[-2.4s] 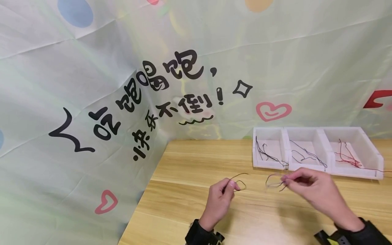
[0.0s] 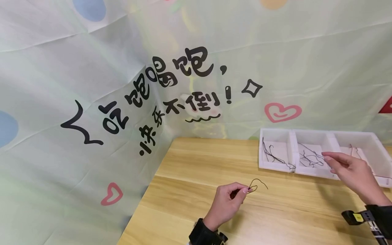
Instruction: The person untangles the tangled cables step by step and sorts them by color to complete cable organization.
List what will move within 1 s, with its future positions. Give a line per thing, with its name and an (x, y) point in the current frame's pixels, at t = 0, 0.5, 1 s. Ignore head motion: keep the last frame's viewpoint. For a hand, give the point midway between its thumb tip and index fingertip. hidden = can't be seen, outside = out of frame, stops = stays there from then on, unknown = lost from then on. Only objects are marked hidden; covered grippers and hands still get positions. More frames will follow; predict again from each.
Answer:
thin black cable: (253, 186) (260, 190) (270, 196)
left hand: (254, 192) (261, 195) (268, 202)
right hand: (328, 156) (303, 164) (280, 184)

